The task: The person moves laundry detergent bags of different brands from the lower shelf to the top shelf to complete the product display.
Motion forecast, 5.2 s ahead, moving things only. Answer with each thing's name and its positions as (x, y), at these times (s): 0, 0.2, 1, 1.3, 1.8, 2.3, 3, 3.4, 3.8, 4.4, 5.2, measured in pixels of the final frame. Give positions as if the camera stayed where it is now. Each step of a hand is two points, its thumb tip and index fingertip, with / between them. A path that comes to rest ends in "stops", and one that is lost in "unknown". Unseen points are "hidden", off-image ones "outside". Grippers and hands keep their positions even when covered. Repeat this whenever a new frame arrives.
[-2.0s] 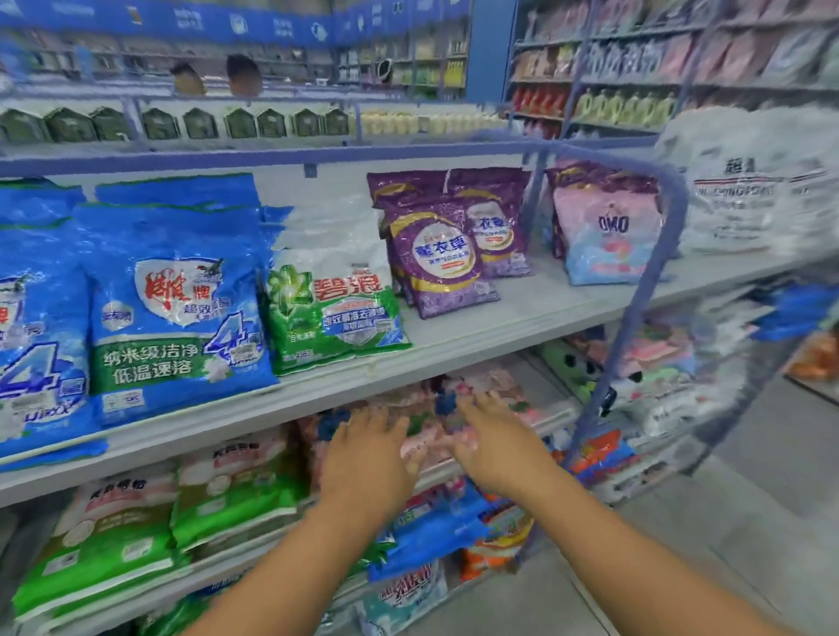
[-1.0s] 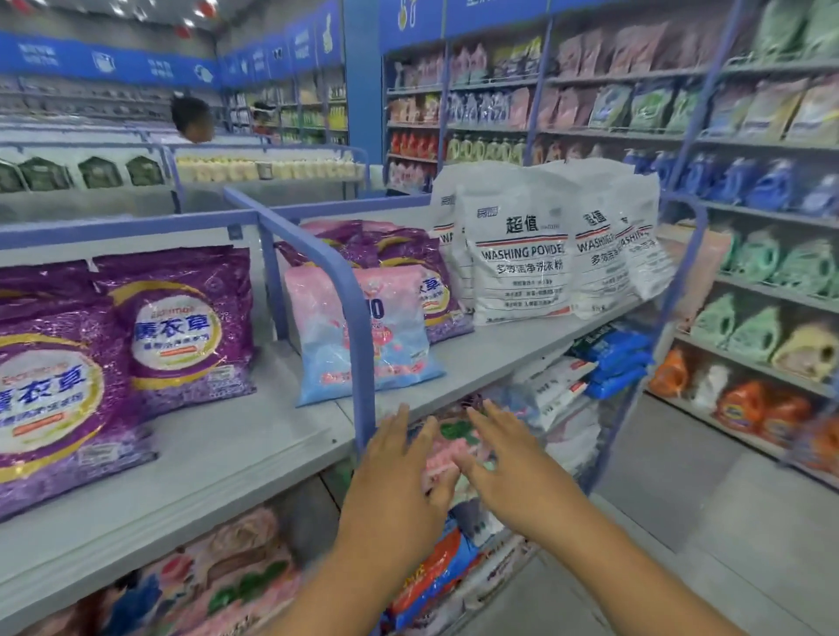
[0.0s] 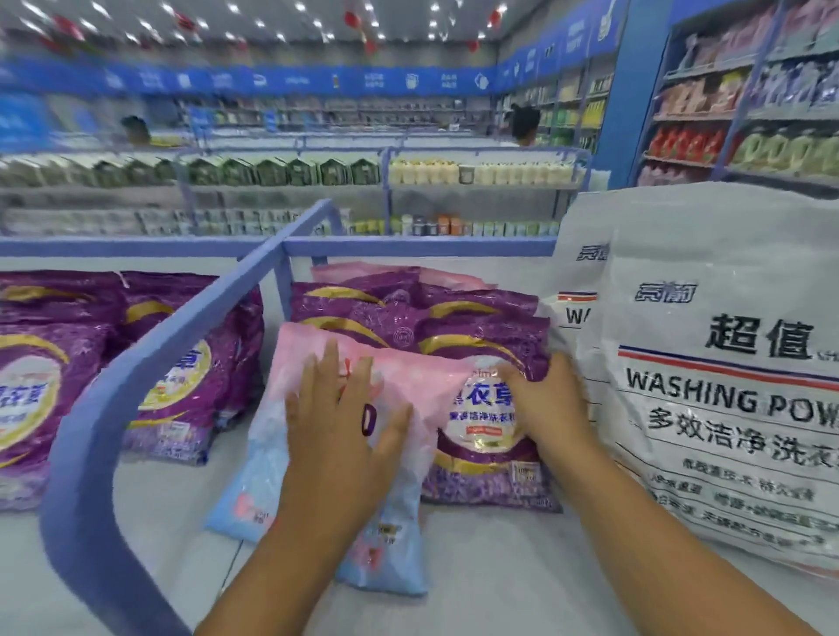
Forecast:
purple lavender detergent bag: (485, 413) (491, 415) (602, 474) (629, 536) (485, 588) outside outside (149, 408) (131, 417) (144, 415) (156, 412)
purple lavender detergent bag: (472, 307) (472, 307) (504, 378) (462, 412) (304, 544) outside outside (4, 430) outside outside outside
pink and blue OMO bag: (341, 452) (346, 452) (359, 448) stops
left hand: (401, 403)/(366, 351) (447, 429)/(409, 369) (517, 414)/(529, 397) (427, 413)/(443, 406) (232, 577)/(269, 594) outside outside outside outside outside outside
right hand: (497, 359)/(521, 354) (524, 357)/(521, 358) (669, 385)/(644, 387) (673, 414)/(645, 435) (538, 471)/(513, 488) outside (16, 388)/outside (157, 347)/(155, 358) (41, 492)/(91, 417) (31, 506)/(103, 439) outside

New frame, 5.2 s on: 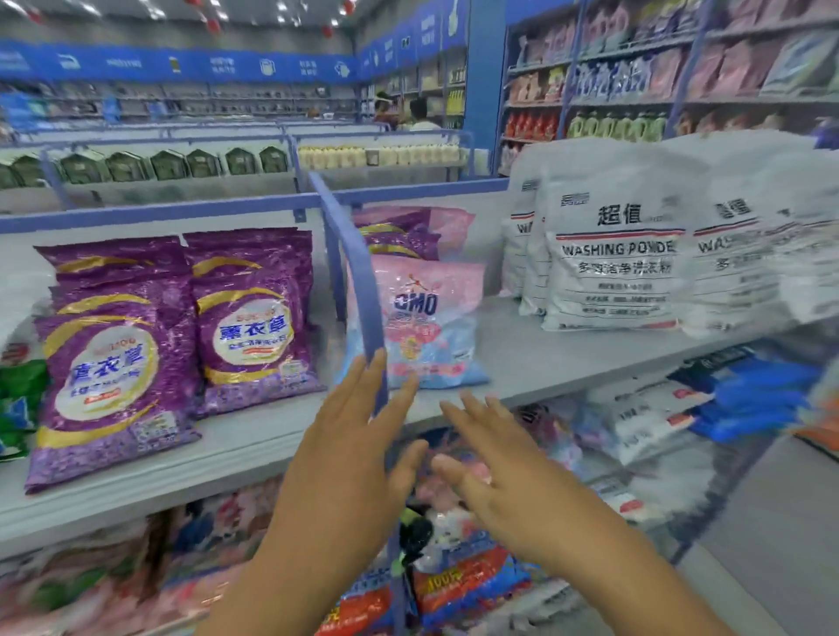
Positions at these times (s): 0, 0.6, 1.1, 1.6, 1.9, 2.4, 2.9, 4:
purple lavender detergent bag: (400, 247) (400, 247) (400, 247) (400, 247) (403, 292) (414, 298) (442, 265) (439, 323)
purple lavender detergent bag: (393, 224) (393, 224) (393, 224) (393, 224) (393, 224) (400, 231) (425, 195) (518, 302)
pink and blue OMO bag: (419, 321) (419, 321) (415, 322) (499, 287) (497, 296) (497, 301) (499, 303) (481, 305)
left hand: (428, 440)/(417, 366) (464, 358)/(429, 313) (424, 333)/(366, 306) (477, 324)/(430, 293) (410, 290)/(361, 293) (409, 289)/(396, 303) (435, 270)/(433, 266) (422, 335)/(415, 327)
right hand: (433, 455)/(441, 391) (492, 360)/(499, 325) (437, 323)/(444, 311) (530, 268)/(532, 244) (532, 276)/(540, 245) (532, 287)/(536, 255) (530, 286)/(539, 257) (535, 289)/(528, 290)

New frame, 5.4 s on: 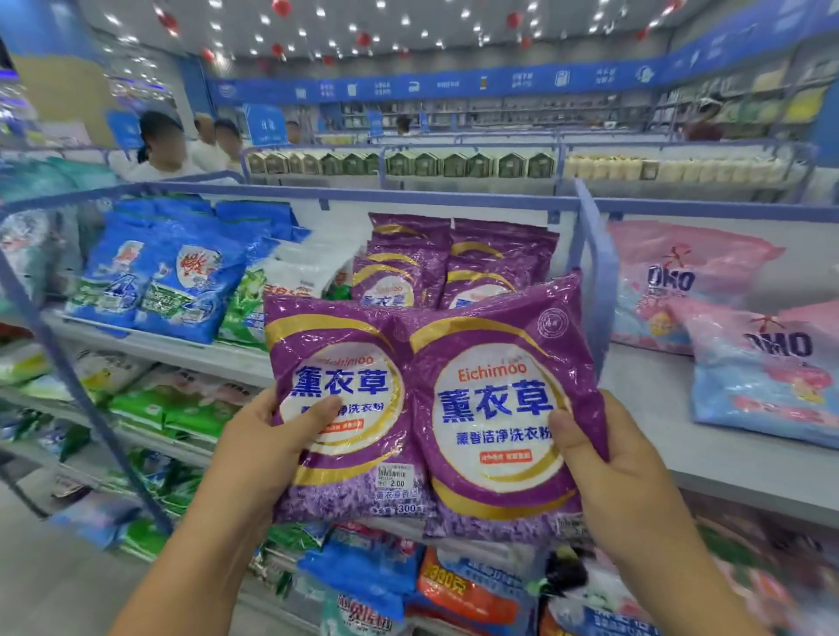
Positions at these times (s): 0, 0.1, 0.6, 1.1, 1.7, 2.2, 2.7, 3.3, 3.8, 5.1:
purple lavender detergent bag: (343, 409) (323, 386) (360, 304) (391, 310) (370, 320) stops
purple lavender detergent bag: (505, 413) (476, 386) (484, 305) (484, 333) (470, 328) stops
pink rose-print detergent bag: (697, 545) (697, 545) (697, 545) (697, 545) (697, 545) (697, 545) (697, 545) (697, 545) (678, 536) (676, 597)
left hand: (341, 400)/(331, 387) (314, 380)/(306, 369) (355, 300)/(347, 289) (386, 300)/(363, 291) (398, 357)/(394, 316) (391, 356)/(400, 311) (486, 481)/(494, 439) (689, 617)/(654, 529) (647, 513)/(602, 490) (632, 560)/(606, 571)
right hand: (556, 411)/(541, 399) (521, 382)/(510, 375) (511, 292)/(507, 295) (495, 329)/(521, 319) (432, 332)/(464, 307) (422, 352)/(456, 323) (524, 518)/(561, 474) outside/(832, 628) (736, 548)/(767, 560) (740, 633)/(731, 635)

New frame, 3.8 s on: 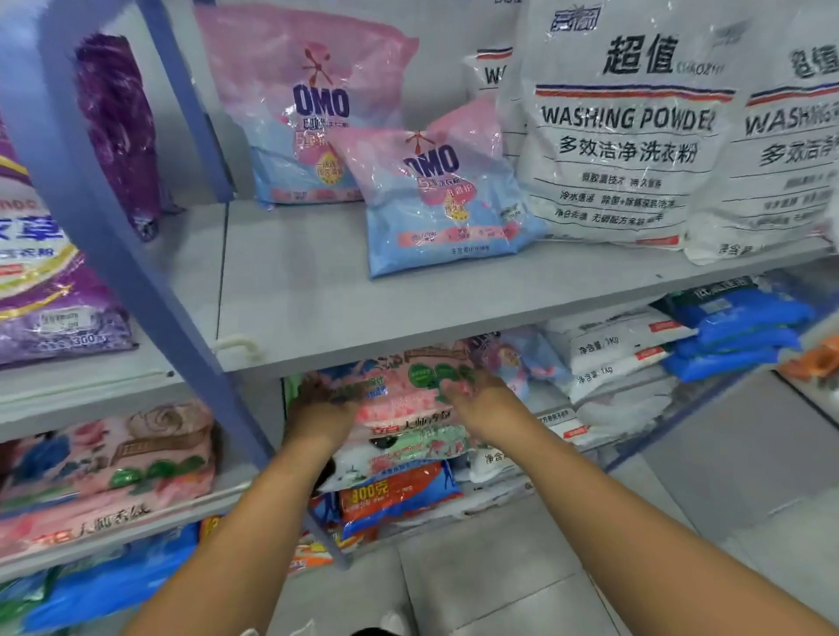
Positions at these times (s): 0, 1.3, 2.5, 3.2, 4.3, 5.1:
pink rose-print detergent bag: (397, 387) (402, 445) outside outside (72, 484) (91, 478)
left hand: (366, 382)/(330, 374) (359, 435)/(351, 447) outside outside outside (216, 619)/(221, 544)
right hand: (435, 378)/(464, 368) (447, 445)/(446, 443) outside (62, 555)/(67, 561) (114, 476)/(154, 450) (327, 599)/(363, 527)

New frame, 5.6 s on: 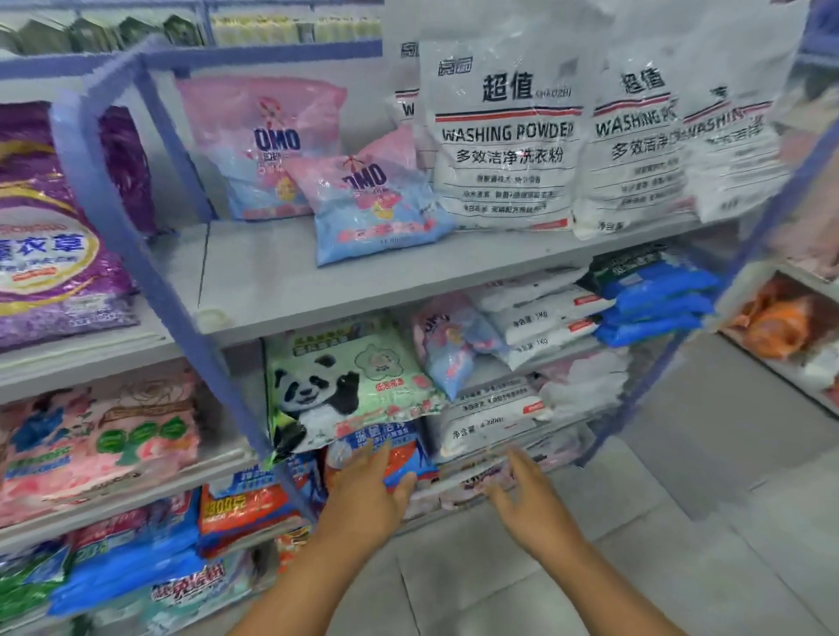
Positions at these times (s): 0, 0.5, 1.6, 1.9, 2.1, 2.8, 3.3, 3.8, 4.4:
pink and blue OMO bag: (370, 201) (370, 201) (370, 201) (370, 201) (370, 201) (370, 201) (370, 201) (315, 146) (270, 99)
pink and blue OMO bag: (452, 338) (460, 344) (490, 394) (481, 391) (443, 409) (404, 275) (379, 212) (376, 220) (306, 190)
left hand: (410, 470)/(385, 435) (455, 359)/(445, 368) (483, 376)/(494, 385) (473, 379)/(457, 387) (433, 387)/(424, 390) (317, 228)/(345, 250) (342, 153)/(327, 175) (327, 174)/(312, 175) (229, 128)/(205, 147)
right hand: (483, 475)/(505, 445) (482, 372)/(495, 351) (520, 360)/(529, 359) (526, 358)/(539, 362) (477, 344)/(461, 388) (450, 250)/(452, 227) (411, 185)/(417, 141) (400, 161)/(393, 142) (330, 129)/(331, 134)

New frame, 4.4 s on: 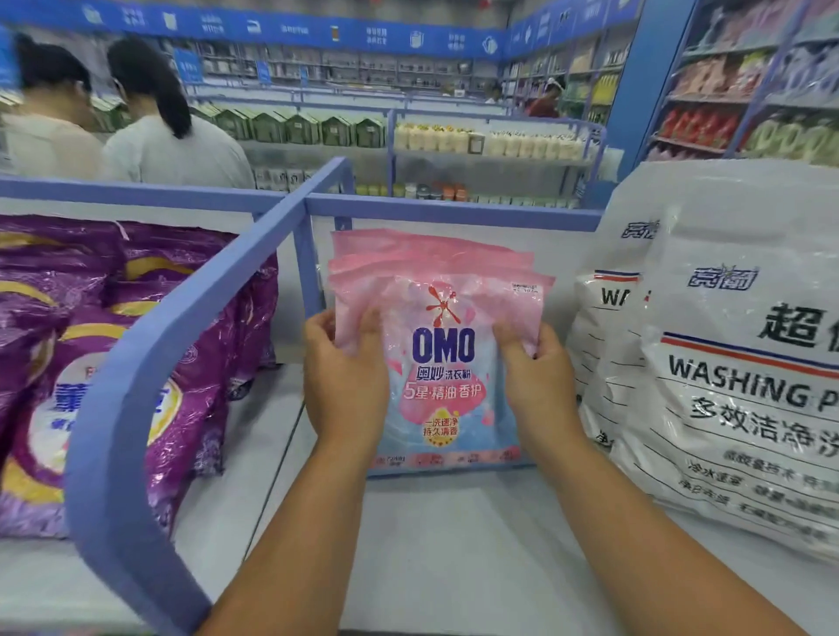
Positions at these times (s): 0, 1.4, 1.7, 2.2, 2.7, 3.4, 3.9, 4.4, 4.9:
purple lavender detergent bag: (92, 420) (92, 420) (92, 420) (92, 420) (92, 420) (92, 420) (101, 417) (61, 414) outside
pink and blue OMO bag: (442, 374) (421, 369) (427, 373) (432, 368) (455, 350) stops
left hand: (372, 304)/(339, 310) (364, 259)/(356, 272) (359, 286)/(335, 275) (380, 381)/(348, 337) outside/(322, 617) outside outside outside outside
right hand: (500, 318)/(498, 321) (529, 260)/(518, 277) (523, 287)/(528, 286) (507, 360)/(525, 317) (340, 610)/(385, 509) outside/(7, 476) (53, 415)/(134, 354) (28, 423)/(111, 366) outside

